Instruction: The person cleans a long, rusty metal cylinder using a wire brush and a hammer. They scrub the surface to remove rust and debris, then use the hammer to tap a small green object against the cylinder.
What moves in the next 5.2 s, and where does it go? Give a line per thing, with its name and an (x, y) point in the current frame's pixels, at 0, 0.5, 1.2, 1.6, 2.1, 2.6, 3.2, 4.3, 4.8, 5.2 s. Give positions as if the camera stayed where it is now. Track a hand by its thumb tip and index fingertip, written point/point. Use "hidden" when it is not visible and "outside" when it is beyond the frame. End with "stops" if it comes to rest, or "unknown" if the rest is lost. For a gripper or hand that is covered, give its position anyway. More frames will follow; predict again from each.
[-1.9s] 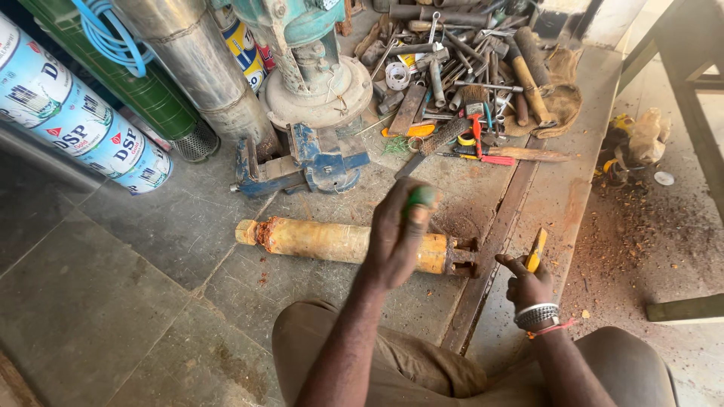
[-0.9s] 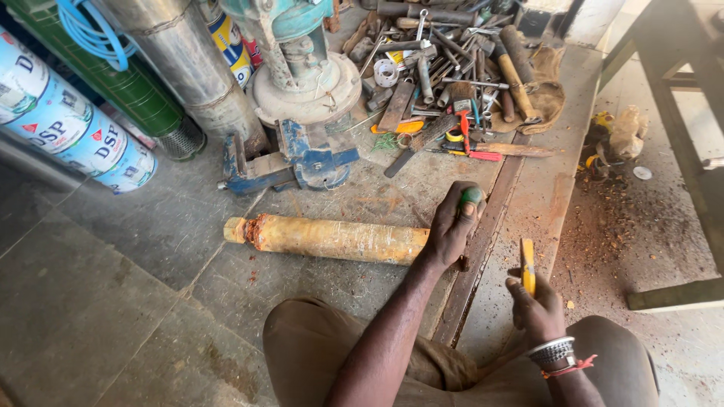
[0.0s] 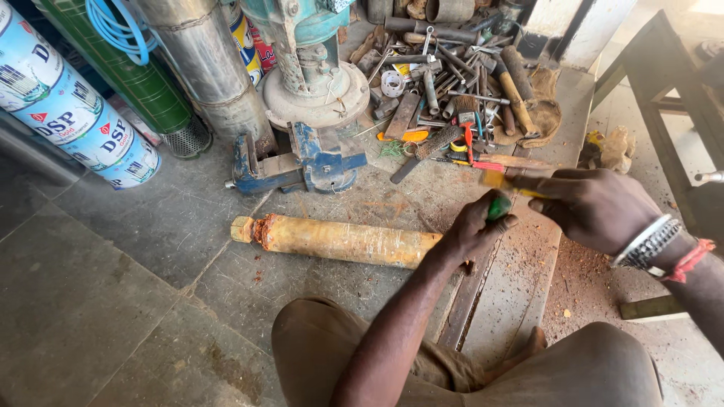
green-handled screwdriver: (496, 210) (488, 199) (490, 198) (488, 199) (474, 187) (514, 313) (500, 296) (462, 214) (474, 209) (492, 210)
flat yellow chisel: (524, 187) (535, 168) (530, 179) (521, 183) (551, 186) (587, 269) (550, 297) (560, 327) (552, 320) (558, 168)
left hand: (514, 217)/(500, 213) (509, 205)/(496, 200) (509, 208)/(493, 203) (506, 205)/(495, 197) (494, 194)/(484, 198) (550, 345)/(541, 342) (526, 308)/(515, 309) (484, 206)/(466, 223) (495, 205)/(479, 218) (512, 211)/(498, 219)
right hand: (530, 207)/(517, 180) (537, 201)/(526, 168) (530, 207)/(517, 175) (531, 210)/(516, 178) (550, 213)/(547, 171) (587, 295)/(592, 256) (560, 327)/(552, 286) (569, 354)/(563, 316) (564, 349)/(557, 318) (558, 208)/(551, 168)

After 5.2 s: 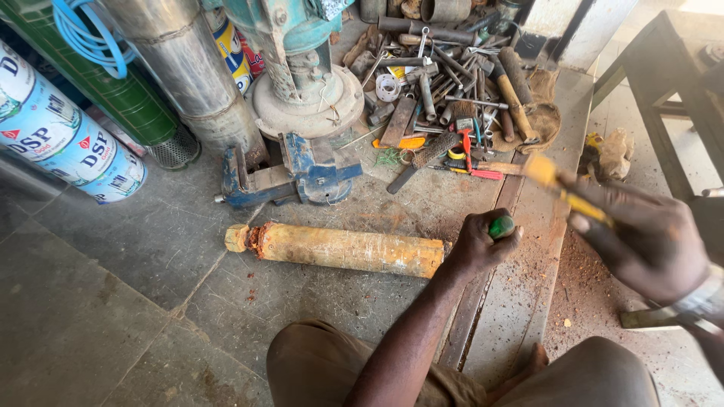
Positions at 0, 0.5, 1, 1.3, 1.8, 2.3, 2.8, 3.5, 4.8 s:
green-handled screwdriver: (498, 230) (499, 235) (500, 235) (500, 236) (499, 234) (500, 234) (493, 236) (483, 238) (536, 297)
flat yellow chisel: (570, 193) (520, 219) (561, 204) (565, 206) (545, 214) (558, 203) (525, 232) (525, 204) (630, 320)
left hand: (518, 231)/(504, 239) (517, 238)/(510, 241) (518, 240)/(508, 246) (515, 239)/(505, 245) (517, 239)/(505, 245) (518, 235)/(509, 243) (515, 238)/(509, 242) (501, 235)/(497, 245) (587, 314)/(553, 315)
right hand: (571, 235)/(563, 193) (541, 232)/(516, 206) (561, 235)/(544, 204) (570, 237)/(553, 202) (556, 240)/(544, 220) (558, 234)/(541, 202) (543, 248)/(532, 228) (532, 243)/(516, 214) (612, 332)/(614, 297)

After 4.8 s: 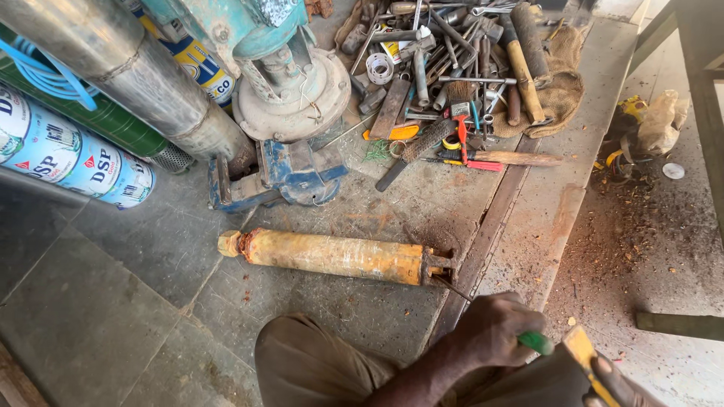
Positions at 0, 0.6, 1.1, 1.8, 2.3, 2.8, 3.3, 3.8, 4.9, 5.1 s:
green-handled screwdriver: (505, 323) (496, 325) (494, 333) (440, 343) (409, 361) (358, 343) (423, 386) (520, 364) (508, 352) (506, 347)
flat yellow chisel: (592, 365) (525, 361) (612, 403) (471, 388) outside outside (539, 406) outside outside (541, 397)
left hand: (552, 349)/(522, 342) (530, 363)/(520, 356) (520, 355)/(507, 353) (477, 388)/(460, 380) (430, 358)/(410, 368) (376, 330)/(364, 352) (465, 385)/(441, 394) outside/(542, 399) (540, 386)/(541, 380) (538, 383)/(538, 377)
right hand: (571, 375)/(578, 338) (541, 391)/(539, 361) (532, 391)/(532, 374) (486, 403)/outside outside outside/(493, 406) outside/(553, 385) outside outside outside

